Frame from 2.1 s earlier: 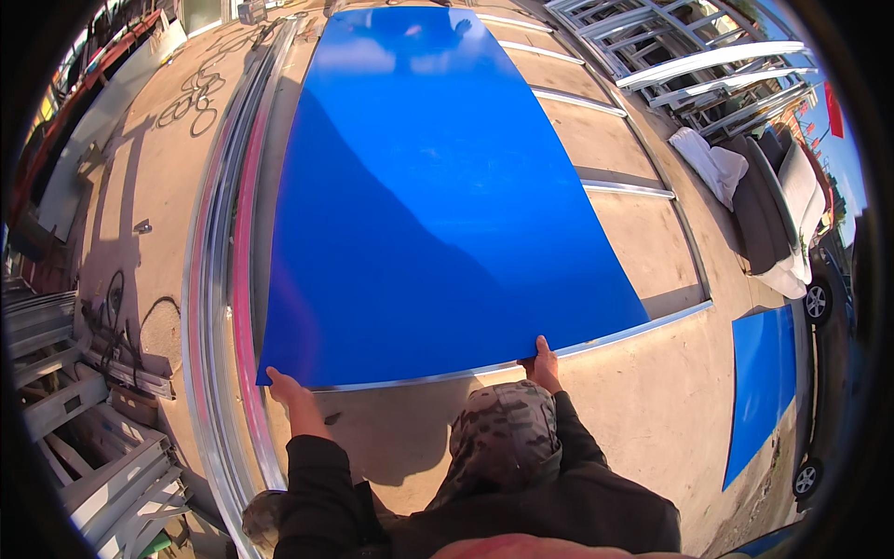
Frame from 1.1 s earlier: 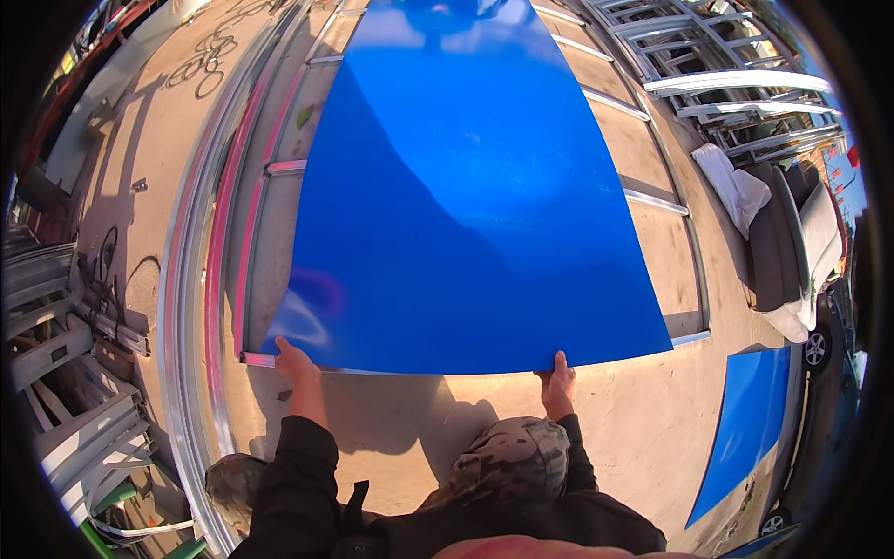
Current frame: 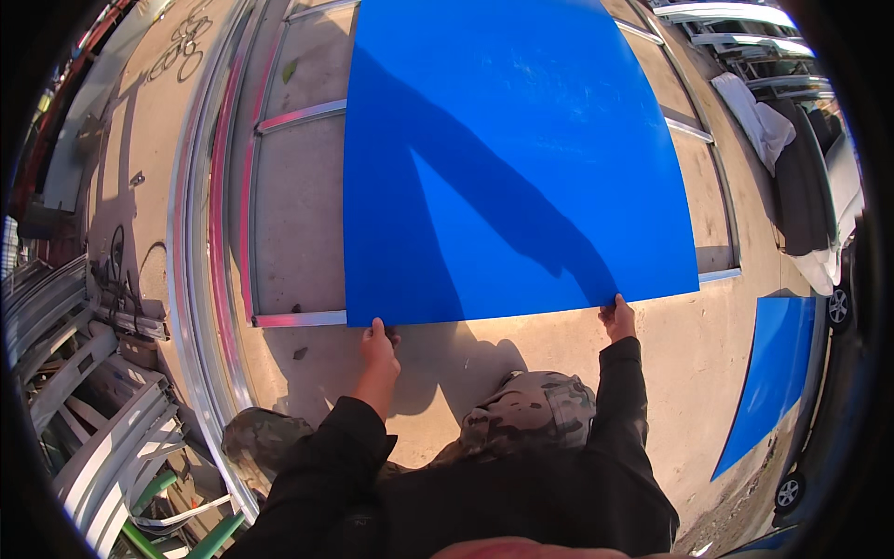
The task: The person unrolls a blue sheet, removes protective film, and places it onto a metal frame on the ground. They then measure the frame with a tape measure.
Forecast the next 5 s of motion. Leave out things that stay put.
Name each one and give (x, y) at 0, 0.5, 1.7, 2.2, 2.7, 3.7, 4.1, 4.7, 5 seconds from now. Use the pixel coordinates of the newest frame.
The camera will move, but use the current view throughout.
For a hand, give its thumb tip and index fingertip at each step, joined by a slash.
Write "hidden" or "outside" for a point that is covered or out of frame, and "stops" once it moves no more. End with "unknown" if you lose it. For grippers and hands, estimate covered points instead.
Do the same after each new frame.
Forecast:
large blue sheet: (503, 119) (497, 96) (507, 63) stops
left hand: (374, 320)/(382, 322) (385, 320)/(394, 324) outside unknown
right hand: (619, 293)/(610, 297) (611, 295)/(600, 301) outside/(589, 523) outside outside unknown

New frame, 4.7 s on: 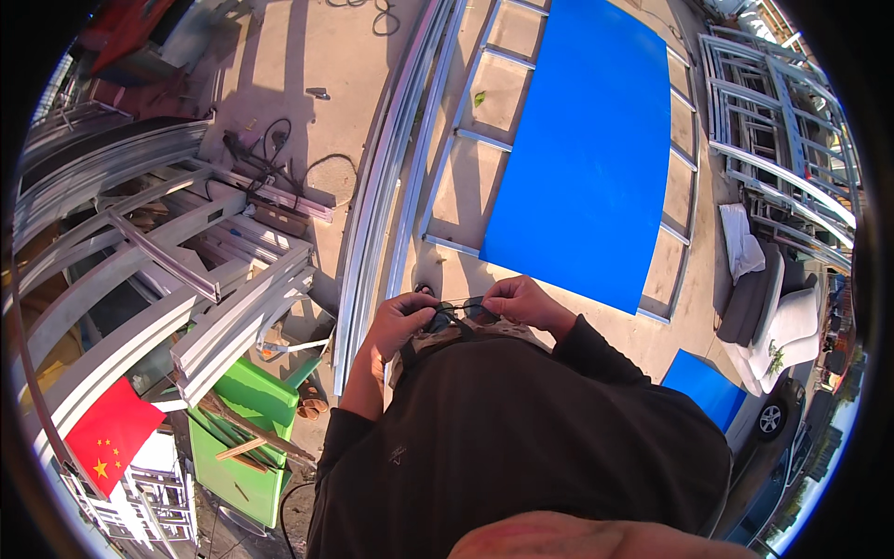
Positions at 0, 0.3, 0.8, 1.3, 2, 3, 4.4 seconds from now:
sunglasses: (460, 312) (434, 241) (439, 71) (329, 13) (215, 19) (148, 19) hidden
left hand: (434, 311)/(437, 303) (407, 238)/(412, 238) (421, 76)/(415, 85) (318, 22)/(319, 26) (212, 24)/(211, 27) (155, 16)/(153, 18) outside
right hand: (490, 303)/(487, 308) (467, 240)/(461, 242) (465, 62)/(459, 66) outside/(396, 4) outside/(297, 5) outside outside

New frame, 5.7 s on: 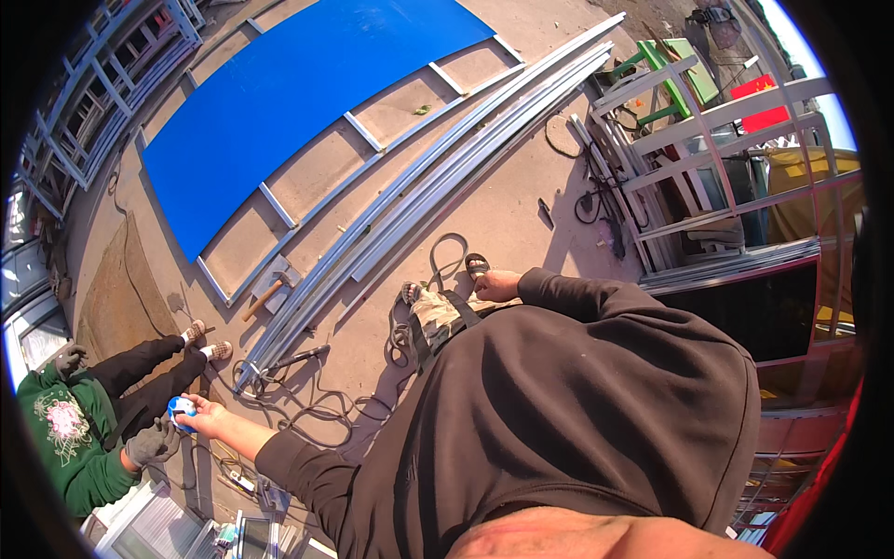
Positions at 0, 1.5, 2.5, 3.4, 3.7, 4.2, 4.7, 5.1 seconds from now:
blue tape measure: (182, 412) (593, 32) outside outside (402, 5) (381, 24) stops
left hand: (177, 413)/(177, 403) outside (449, 18)/(446, 18) (455, 18)/(451, 28) (513, 11)/(502, 23) stops
right hand: (480, 295)/(482, 297) (580, 51)/(583, 60) outside outside (390, 12)/(396, 14) (369, 32)/(374, 33) stops

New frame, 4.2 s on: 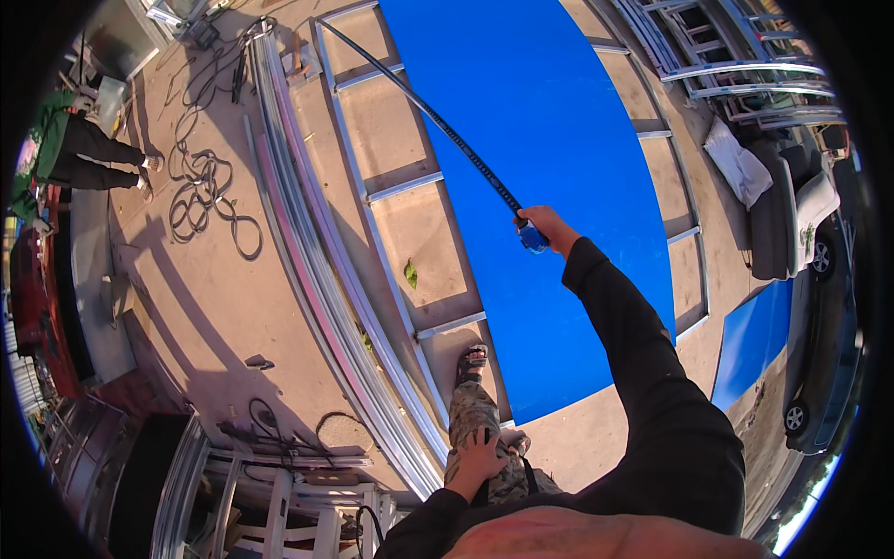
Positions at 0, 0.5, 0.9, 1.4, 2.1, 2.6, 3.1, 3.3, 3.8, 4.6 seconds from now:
blue tape measure: (534, 238) (537, 243) (539, 241) (637, 340) (683, 454) (713, 418) (724, 361) (717, 343) (709, 329) (707, 330)
left hand: (508, 459)/(496, 435) (507, 459)/(497, 435) (505, 460)/(495, 435) (505, 462)/(498, 435) (588, 450)/(578, 439) (672, 425)/(665, 412) (696, 411)/(693, 397) (703, 419)/(697, 410) (705, 430)/(697, 425) (705, 430)/(697, 425)
right hand: (520, 211)/(517, 221) (522, 216)/(520, 227) (528, 214)/(524, 226) (635, 314)/(633, 321) (690, 442)/(686, 442) (714, 410)/(712, 412) (724, 353)/(722, 354) (716, 336)/(714, 337) (707, 322)/(705, 322) (705, 323)/(703, 323)

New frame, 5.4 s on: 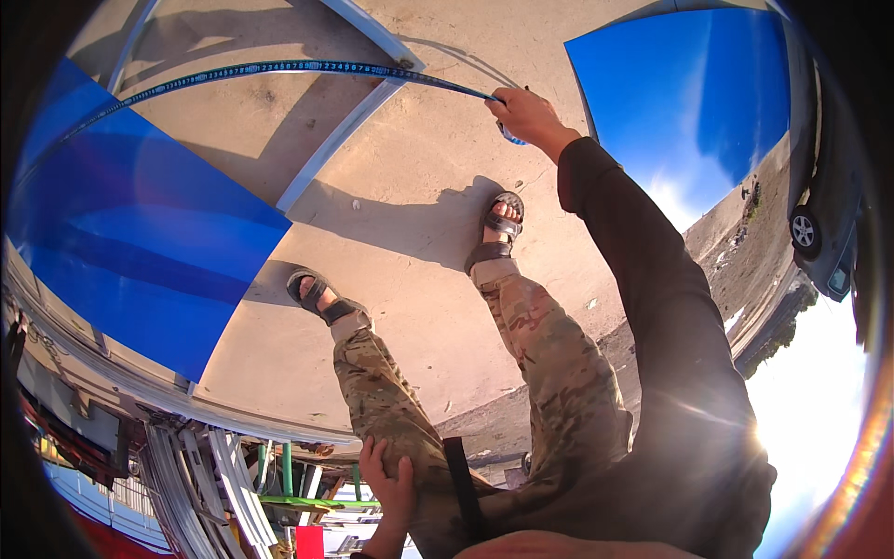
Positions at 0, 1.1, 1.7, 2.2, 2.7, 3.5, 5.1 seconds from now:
blue tape measure: (513, 130) (398, 558) outside outside outside (212, 549) (223, 528)
left hand: (406, 462)/(383, 445) (242, 515)/(258, 495) (168, 520)/(165, 516) (140, 554)/(123, 539) unknown
right hand: (490, 105)/(496, 110) (362, 553)/(366, 549) outside outside/(210, 553) (198, 553)/(202, 551) (192, 540)/(194, 533) (251, 481)/(257, 477)

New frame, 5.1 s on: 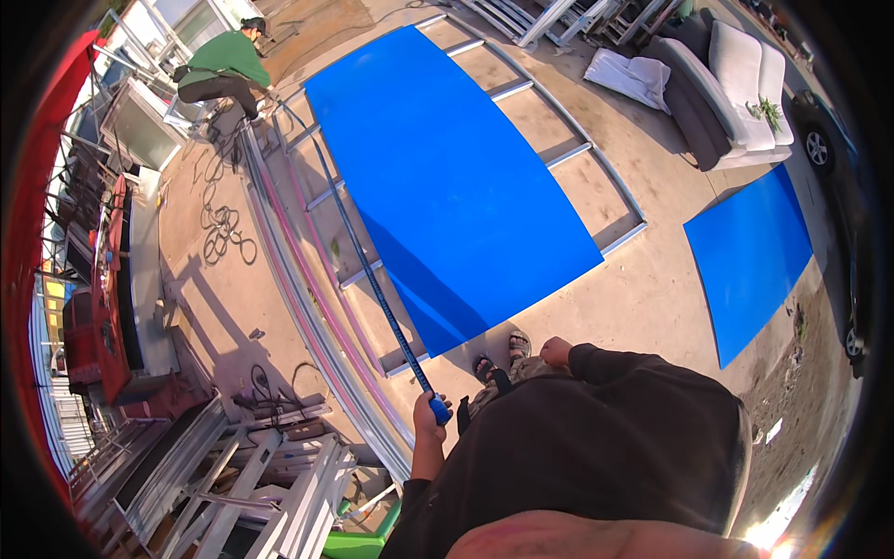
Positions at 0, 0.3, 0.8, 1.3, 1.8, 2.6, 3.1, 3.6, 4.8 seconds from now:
blue tape measure: (439, 411) (437, 413) (429, 428) (398, 431) (406, 445) (388, 425) (374, 404) (378, 381) (387, 392)
left hand: (428, 393)/(436, 394) (426, 398)/(433, 398) (413, 409)/(422, 407) (384, 411)/(393, 411) (392, 426)/(400, 426) (379, 408)/(386, 409) (372, 387)/(376, 391) (376, 368)/(380, 371) (383, 378)/(384, 380)
right hand: (542, 355)/(543, 360) (542, 356)/(542, 360) (541, 374)/(544, 375) (502, 447)/(524, 427) (480, 469)/(490, 465) (467, 481)/(484, 478) (462, 459)/(467, 441) (467, 411)/(463, 397) (470, 394)/(467, 381)

